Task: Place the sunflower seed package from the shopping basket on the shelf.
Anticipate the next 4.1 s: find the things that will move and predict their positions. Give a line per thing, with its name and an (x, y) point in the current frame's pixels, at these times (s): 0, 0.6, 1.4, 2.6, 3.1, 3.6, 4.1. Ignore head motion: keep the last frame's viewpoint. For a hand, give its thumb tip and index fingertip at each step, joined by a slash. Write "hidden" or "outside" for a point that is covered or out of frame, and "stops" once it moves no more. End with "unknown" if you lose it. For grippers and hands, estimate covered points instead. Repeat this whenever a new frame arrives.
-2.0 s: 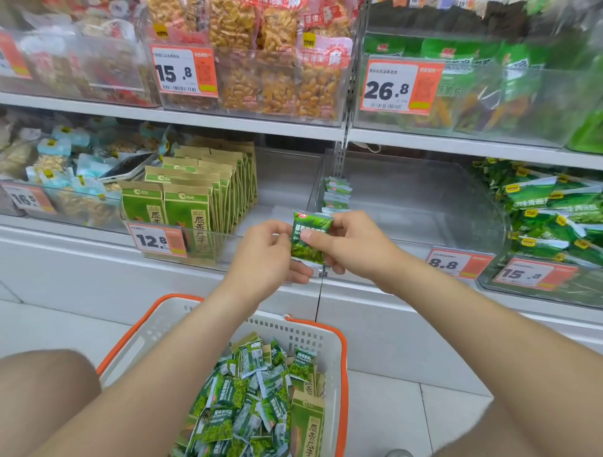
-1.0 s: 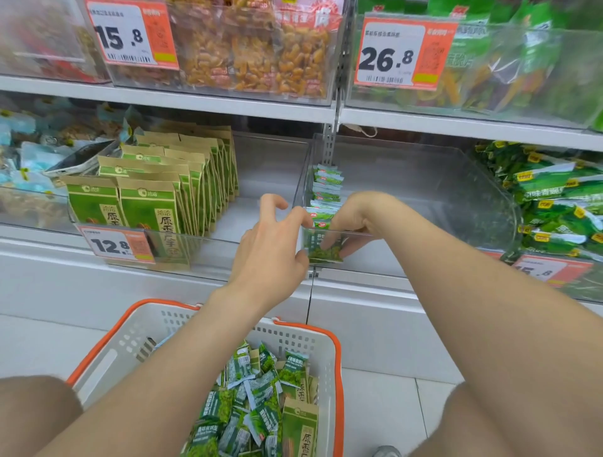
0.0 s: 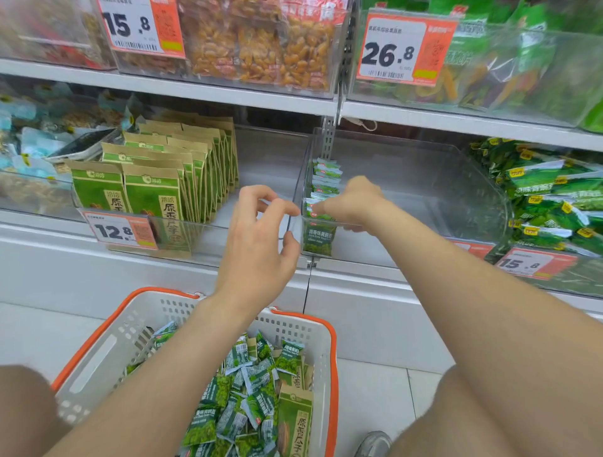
small green snack packet: hidden hidden hidden (347, 196) (324, 233) (321, 238) (328, 234)
left hand: (286, 235)/(294, 217) (252, 353)/(248, 365) (240, 357)/(255, 340) (294, 225)/(310, 204) (302, 226)/(304, 212) (299, 225)/(304, 221) (305, 219)/(312, 217)
right hand: (315, 208)/(341, 207) (291, 358)/(302, 356) (292, 334)/(299, 337) (346, 197)/(345, 179) (329, 230)/(331, 222) (319, 239)/(325, 235) (322, 226)/(331, 225)

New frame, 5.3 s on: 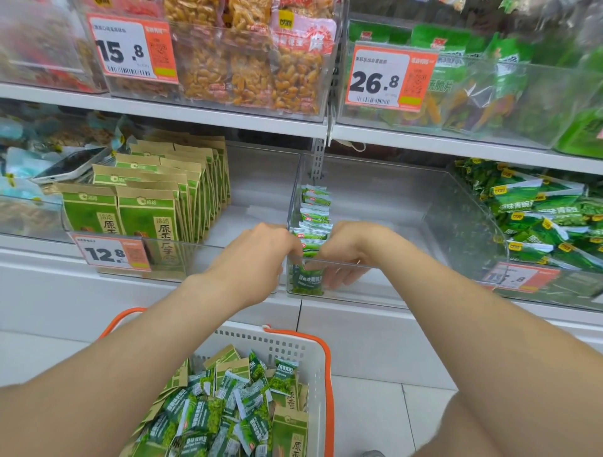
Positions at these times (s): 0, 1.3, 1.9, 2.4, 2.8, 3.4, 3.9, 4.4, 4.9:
small green snack packet: hidden hidden (255, 374) (275, 294) (296, 240) (361, 207) (338, 210) (337, 207) (335, 201)
left hand: (271, 261)/(303, 256) outside/(229, 455) (254, 390)/(254, 373) (251, 274)/(261, 282) (262, 243)/(265, 249) (313, 225)/(299, 194) (299, 220)/(295, 200) (295, 223)/(296, 200) (295, 223)/(295, 198)
right hand: (304, 269)/(320, 271) (288, 442)/(292, 446) (275, 383)/(262, 370) (278, 300)/(268, 292) (296, 260)/(312, 237) (360, 203)/(370, 207) (345, 210)/(349, 207) (339, 208)/(341, 208) (338, 203)/(339, 206)

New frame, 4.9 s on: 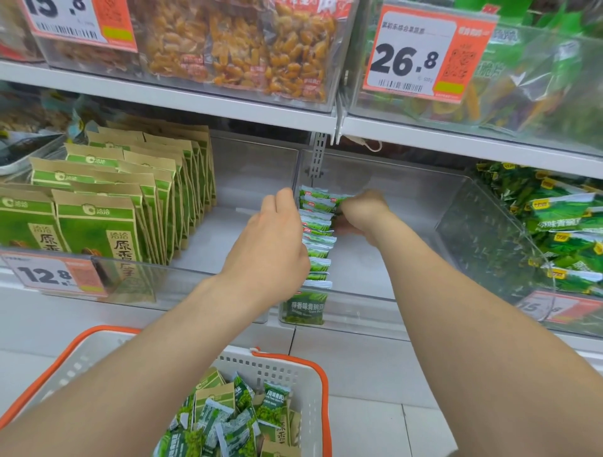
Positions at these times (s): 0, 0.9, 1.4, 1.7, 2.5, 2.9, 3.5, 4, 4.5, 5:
small green snack packet: hidden hidden hidden hidden (281, 348) (288, 294) (331, 228) (349, 223) (338, 223) (339, 219)
left hand: (292, 239)/(293, 207) (248, 289)/(242, 286) outside outside/(266, 452) (287, 371)/(286, 384) (264, 317)/(274, 321) (287, 239)/(302, 240) (298, 248)/(277, 213) (296, 245)/(277, 243) (297, 247)/(286, 233)
right hand: (342, 210)/(342, 212) (314, 241)/(320, 246) (274, 448)/(279, 455) (266, 433)/(273, 445) (278, 423)/(315, 401) (265, 341)/(286, 327) (324, 254)/(323, 231) (350, 225)/(368, 220) (340, 220)/(349, 212) (357, 239)/(347, 236)

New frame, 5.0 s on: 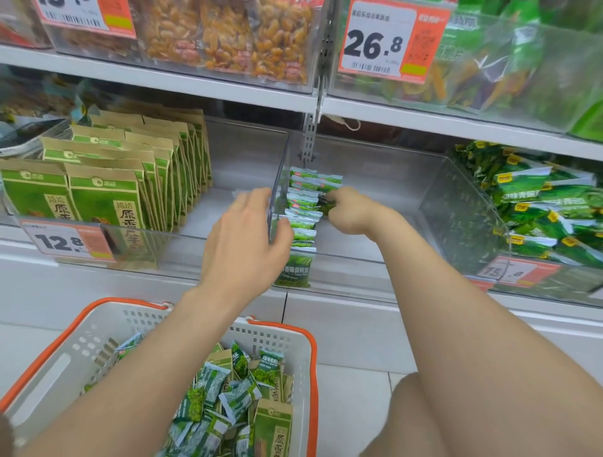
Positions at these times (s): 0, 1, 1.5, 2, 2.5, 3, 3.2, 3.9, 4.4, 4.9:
small green snack packet: hidden hidden (258, 375) (274, 313) (300, 259) (338, 210) (331, 211) (326, 195) (327, 196) (328, 201)
left hand: (282, 215)/(273, 204) (223, 405)/(261, 383) (260, 384)/(252, 381) (272, 290)/(283, 316) (291, 262)/(282, 253) (291, 219)/(274, 180) (286, 206)/(278, 184) (278, 203)/(280, 181) (287, 210)/(283, 183) (263, 312)/(256, 321)
right hand: (341, 213)/(333, 212) (258, 350)/(253, 342) (278, 325)/(266, 322) (280, 316)/(274, 293) (290, 270)/(295, 242) (342, 207)/(344, 197) (338, 206)/(342, 192) (332, 215)/(330, 216) (345, 216)/(336, 219) (301, 241)/(304, 251)

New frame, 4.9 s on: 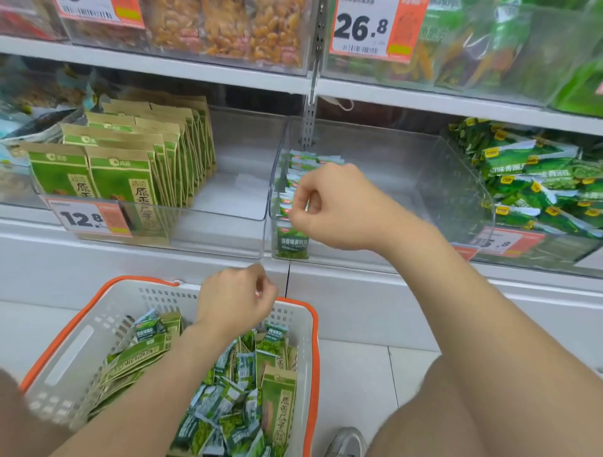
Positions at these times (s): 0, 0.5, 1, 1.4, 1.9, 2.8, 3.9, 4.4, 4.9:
small green snack packet: (273, 340) (273, 340) (286, 329) (299, 317) (286, 252) (343, 178) (326, 184) stops
left hand: (267, 281)/(261, 289) (260, 348)/(268, 340) (271, 357)/(280, 345) (302, 310)/(303, 304) (263, 227)/(288, 261) (284, 190)/(277, 160) (284, 195)/(273, 172) (258, 287)/(247, 292) (240, 332)/(251, 326)
right hand: (299, 210)/(302, 219) (284, 328)/(278, 318) (277, 305)/(270, 299) (300, 293)/(288, 296) (289, 264)/(285, 256) (355, 172)/(355, 176) (344, 169)/(346, 176) (278, 314)/(282, 321) (268, 309)/(274, 312)

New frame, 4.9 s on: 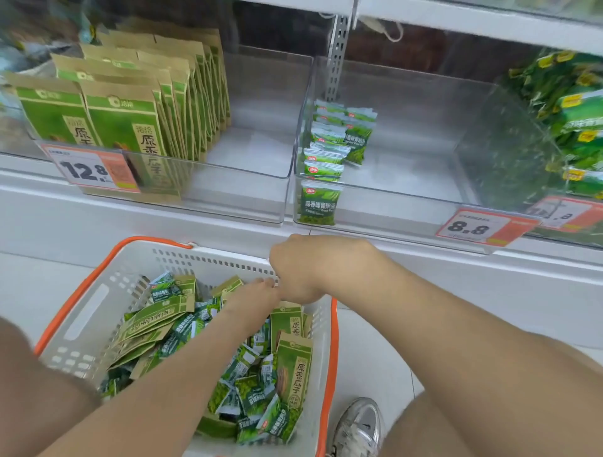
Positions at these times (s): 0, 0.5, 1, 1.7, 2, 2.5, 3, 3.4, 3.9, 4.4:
small green snack packet: hidden hidden (316, 282) (328, 206) (342, 184) (376, 147) (358, 151) stops
left hand: (257, 299)/(268, 293) (260, 300)/(268, 300) (319, 255)/(318, 257) (317, 201)/(299, 169) (319, 170)/(304, 153) (322, 149)/(323, 117) (319, 145)/(322, 159) (321, 143)/(320, 151) (290, 167)/(290, 154) (238, 303)/(239, 305)
right hand: (289, 277)/(296, 281) (301, 271)/(307, 275) (319, 260)/(318, 256) (333, 223)/(341, 195) (328, 193)/(352, 194) (379, 150)/(402, 141) (375, 148)/(382, 139) (358, 158)/(379, 142) (333, 157)/(330, 168) (296, 292)/(303, 295)

